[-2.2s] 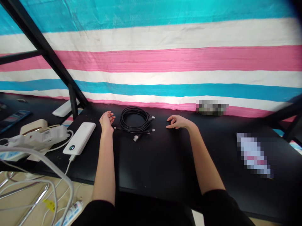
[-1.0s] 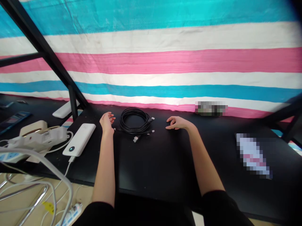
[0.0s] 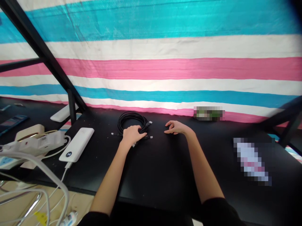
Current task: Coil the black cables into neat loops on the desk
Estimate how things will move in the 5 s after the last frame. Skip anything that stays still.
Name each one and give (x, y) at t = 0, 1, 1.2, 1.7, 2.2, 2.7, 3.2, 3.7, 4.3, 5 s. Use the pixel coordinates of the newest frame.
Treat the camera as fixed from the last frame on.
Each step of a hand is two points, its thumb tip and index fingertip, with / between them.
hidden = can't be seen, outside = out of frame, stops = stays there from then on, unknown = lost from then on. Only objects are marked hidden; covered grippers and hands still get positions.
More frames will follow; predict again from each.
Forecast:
black HDMI cable: (133, 122) (123, 119) (123, 119) (121, 118) (121, 117) (126, 112) (138, 113) (156, 119) (163, 119) (157, 124)
left hand: (146, 133)/(142, 130) (115, 117)/(115, 114) (113, 117)/(114, 113) (111, 122)/(111, 116) (114, 112)/(109, 112) (123, 111)/(122, 123) (134, 122)/(131, 128) (136, 117)/(142, 130) (118, 110)/(121, 121) (137, 114)/(139, 124)
right hand: (164, 133)/(166, 127) (164, 132)/(166, 127) (164, 132)/(166, 127) (164, 133)/(166, 127) (163, 133)/(166, 127) (163, 133)/(166, 127) (157, 124)/(159, 111) (165, 109)/(161, 114) (188, 103)/(179, 108) (169, 122)/(170, 112)

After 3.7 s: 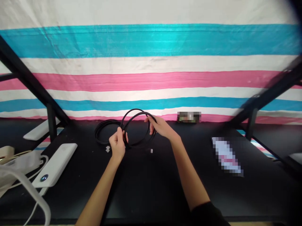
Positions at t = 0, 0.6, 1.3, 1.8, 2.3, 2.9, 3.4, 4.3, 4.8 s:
black HDMI cable: (138, 127) (145, 127) (140, 132) (138, 129) (141, 124) (147, 133) (153, 127) (169, 100) (162, 99)
left hand: (119, 128)/(127, 140) (101, 122)/(105, 132) (122, 124)/(125, 134) (120, 124)/(125, 125) (127, 127)/(123, 125) (124, 124)/(127, 139) (113, 137)/(111, 141) (59, 97)/(68, 116) unknown
right hand: (148, 117)/(145, 122) (168, 110)/(162, 115) (154, 129)/(155, 119) (138, 147)/(142, 148) (154, 117)/(149, 120) (159, 111)/(159, 109) (180, 101)/(175, 100) outside/(292, 112) outside/(296, 105)

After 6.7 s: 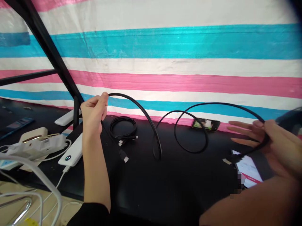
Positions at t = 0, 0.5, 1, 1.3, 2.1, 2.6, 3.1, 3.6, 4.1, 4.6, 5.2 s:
black HDMI cable: (172, 122) (164, 124) (158, 117) (163, 122) (163, 116) (156, 125) (166, 124) (163, 129) (165, 129) (170, 113) (185, 98)
left hand: (104, 92)/(107, 107) (113, 86)/(110, 109) (114, 89)/(113, 105) (142, 96)/(142, 106) (147, 101)/(137, 114) (146, 106)/(132, 117) (154, 108)/(152, 118) (159, 107)/(152, 125) (162, 106)/(146, 123) (143, 92)/(135, 115) (167, 113)/(165, 118)

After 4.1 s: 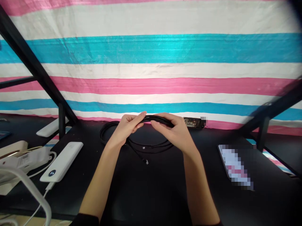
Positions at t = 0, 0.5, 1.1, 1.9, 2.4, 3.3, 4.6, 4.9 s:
black HDMI cable: (151, 133) (154, 117) (169, 101) (149, 107) (151, 121) (155, 120) (147, 117) (151, 117)
left hand: (147, 111)/(133, 128) (126, 99)/(121, 122) (154, 117)/(153, 121) (135, 108)/(133, 116) (137, 113)/(129, 108) (145, 111)/(144, 109) (125, 101)/(122, 113) (132, 104)/(131, 111)
right hand: (153, 121)/(152, 120) (179, 103)/(185, 123) (205, 105)/(192, 127) (163, 111)/(167, 119) (157, 115)/(164, 104) (176, 106)/(170, 107) (164, 106)/(164, 118) (171, 108)/(178, 125)

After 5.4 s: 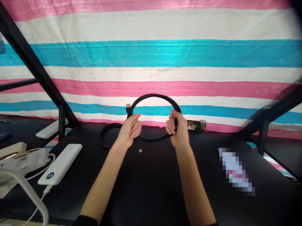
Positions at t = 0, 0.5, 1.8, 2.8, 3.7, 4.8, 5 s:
black HDMI cable: (154, 117) (148, 124) (153, 125) (146, 114) (154, 116) (136, 109) (140, 105)
left hand: (143, 115)/(131, 127) (140, 116)/(124, 126) (138, 106)/(128, 124) (120, 100)/(115, 122) (130, 110)/(124, 130) (121, 115)/(124, 128) (125, 111)/(128, 127)
right hand: (171, 110)/(171, 119) (170, 108)/(162, 106) (170, 110)/(166, 104) (165, 108)/(159, 117) (172, 114)/(180, 132) (134, 144)/(136, 120) (137, 132)/(138, 126)

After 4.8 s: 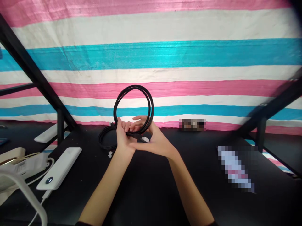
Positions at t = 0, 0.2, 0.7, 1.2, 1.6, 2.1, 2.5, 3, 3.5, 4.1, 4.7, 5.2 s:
black HDMI cable: (134, 110) (138, 107) (148, 103) (153, 101) (158, 101) (159, 100) (161, 100) (158, 107) (152, 118) (138, 114) (146, 128) (147, 130)
left hand: (119, 116)/(123, 130) (123, 113)/(126, 128) (146, 114)/(145, 122) (158, 123)/(154, 126) (163, 127)/(158, 127) (162, 127)/(159, 128) (169, 135)/(166, 126) (147, 120)/(156, 124) (133, 108)/(138, 114) (115, 103)/(125, 114) (138, 115)/(129, 128) (141, 120)/(141, 115)
right hand: (132, 145)/(133, 121) (135, 133)/(136, 127) (156, 117)/(157, 113) (161, 113)/(162, 112) (167, 112)/(171, 115) (170, 112)/(174, 116) (176, 111)/(181, 117) (178, 113)/(181, 120) (167, 117)/(165, 119) (156, 117)/(159, 110) (159, 115)/(155, 111) (159, 115)/(155, 114)

